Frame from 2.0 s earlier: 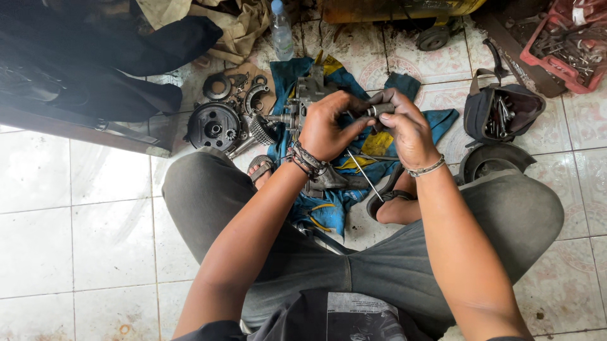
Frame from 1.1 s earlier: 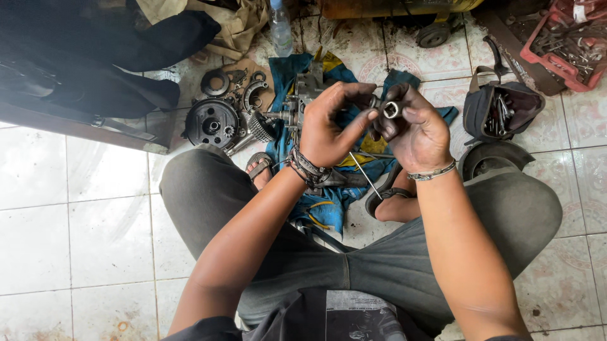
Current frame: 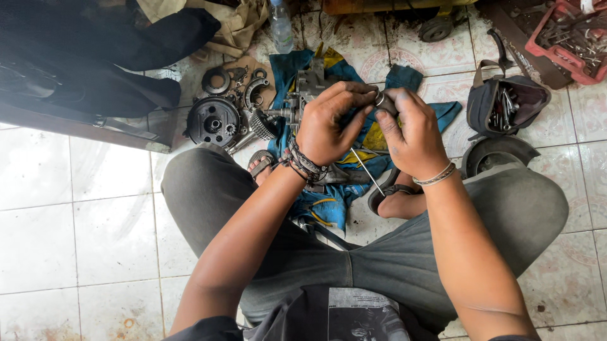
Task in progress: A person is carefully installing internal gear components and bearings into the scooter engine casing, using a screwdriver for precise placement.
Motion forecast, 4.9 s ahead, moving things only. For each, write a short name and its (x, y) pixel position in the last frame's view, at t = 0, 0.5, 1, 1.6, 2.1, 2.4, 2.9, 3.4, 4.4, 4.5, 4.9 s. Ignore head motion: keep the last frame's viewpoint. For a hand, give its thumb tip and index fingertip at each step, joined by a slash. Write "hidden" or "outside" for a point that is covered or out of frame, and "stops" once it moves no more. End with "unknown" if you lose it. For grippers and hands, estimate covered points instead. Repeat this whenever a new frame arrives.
cylindrical metal sleeve: (385, 102) (389, 108) (395, 113) (387, 97) (345, 125) (336, 125) (334, 121) (334, 122) hidden hidden hidden
small silver nut: (378, 98) (381, 105) (385, 111) hidden hidden hidden hidden hidden hidden hidden hidden
grey engine casing: (310, 95) (310, 95) (310, 95) (310, 95) (329, 97) (338, 80) (339, 75) (333, 84) (331, 83) stops
left hand: (374, 108)/(376, 104) (375, 116)/(379, 113) (379, 124)/(381, 120) (344, 91)/(345, 86) (324, 92)/(307, 79) (321, 90)/(308, 77) (318, 86)/(308, 81) (297, 85)/(283, 83) (302, 85)/(289, 86) stops
right hand: (382, 111)/(383, 110) (390, 116)/(377, 120) (393, 119)/(387, 124) (398, 104)/(382, 105) (341, 126)/(349, 122) (337, 126)/(335, 121) (330, 126)/(330, 119) (330, 125)/(331, 118) (332, 120)/(329, 119) (330, 121)/(328, 121) (332, 116)/(333, 125)

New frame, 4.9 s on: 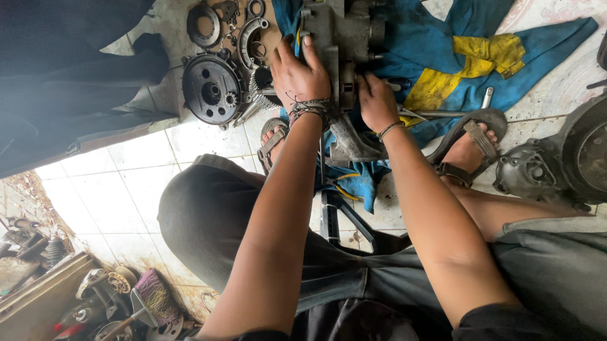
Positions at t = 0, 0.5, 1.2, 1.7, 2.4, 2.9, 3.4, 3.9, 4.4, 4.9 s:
grey engine casing: (339, 57) (337, 56) (328, 59) (327, 59) (324, 59) stops
left hand: (305, 43)/(288, 41) (310, 43)/(300, 53) (312, 44)/(298, 55) (312, 44)/(301, 57) (312, 45)/(300, 57) (314, 43)/(302, 58) stops
right hand: (356, 79)/(358, 91) (357, 76)/(354, 98) (360, 84)/(357, 92) (359, 75)/(359, 101) (360, 83)/(356, 92) (355, 90)/(350, 75) (356, 86)/(355, 89) (357, 95)/(347, 79) (356, 89)/(352, 75) (358, 92)/(354, 69)

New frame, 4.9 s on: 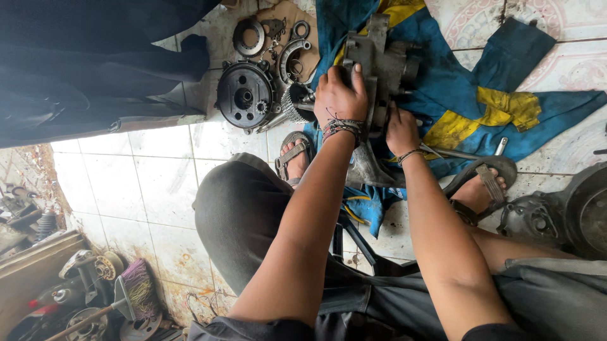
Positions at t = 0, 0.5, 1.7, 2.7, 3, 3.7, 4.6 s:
left hand: (360, 71)/(345, 83) (361, 70)/(341, 80) (389, 112)/(350, 72) (395, 108)/(352, 67) (394, 109)/(353, 71) stops
right hand: (386, 120)/(386, 99) (392, 105)/(378, 113) (391, 113)/(383, 112) (384, 119)/(379, 115) (389, 116)/(381, 114) (389, 110)/(382, 108) (390, 108)/(376, 118)

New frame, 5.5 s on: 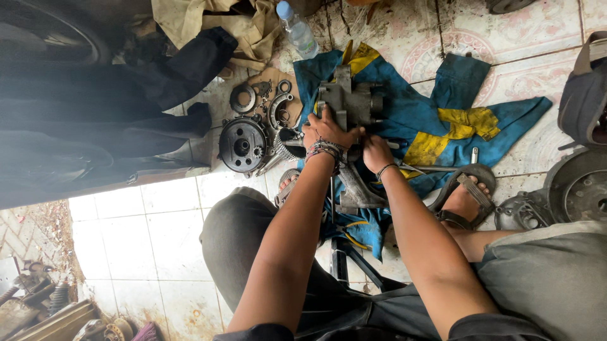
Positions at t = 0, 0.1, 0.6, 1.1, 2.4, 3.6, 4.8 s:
L-shaped socket wrench: (432, 169) (432, 169) (432, 169) (432, 169) (432, 169) (419, 167) (437, 169)
right hand: (362, 135)/(352, 140) (362, 136)/(353, 142) (364, 135)/(355, 144) (360, 135)/(356, 144) (374, 126)/(367, 142) (431, 161)/(433, 158) (442, 162)/(450, 170)

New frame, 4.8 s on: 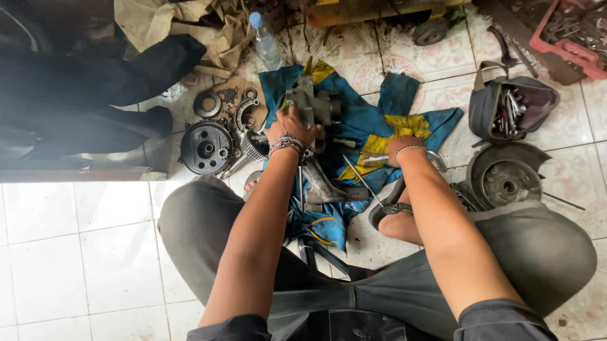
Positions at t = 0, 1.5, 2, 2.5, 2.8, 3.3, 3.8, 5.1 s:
L-shaped socket wrench: (389, 158) (383, 156) (361, 170) (351, 168) (348, 171) (350, 171) (344, 170) (353, 176)
left hand: (322, 132)/(295, 109) (319, 150)/(300, 123) (313, 133)/(274, 117) (261, 129)/(240, 148) (274, 135)/(275, 160) (288, 138)/(280, 156) (281, 140)/(279, 150) (287, 141)/(290, 152)
right hand: (391, 155)/(398, 162) (384, 113)/(377, 111) (350, 132)/(347, 137) (342, 136)/(339, 142) (344, 135)/(342, 143) (343, 135)/(342, 144) (339, 135)/(337, 140) (337, 136)/(334, 144)

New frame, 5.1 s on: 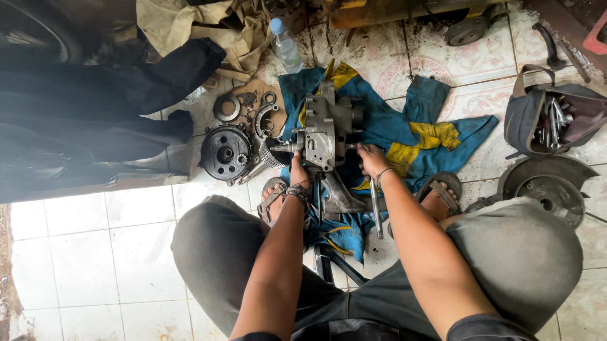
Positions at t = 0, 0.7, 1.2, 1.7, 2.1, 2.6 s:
L-shaped socket wrench: (373, 188) (372, 188) (376, 187) (371, 182) (365, 184) (375, 148)
left hand: (305, 150)/(308, 159) (299, 146)/(299, 148) (304, 154)/(301, 142) (304, 155)/(301, 141) (307, 142)/(305, 140) (304, 141)/(301, 146)
right hand: (357, 143)/(354, 150) (357, 147)/(356, 146) (355, 148)/(358, 150) (363, 152)/(360, 147) (370, 195)/(357, 162) (365, 151)/(366, 143)

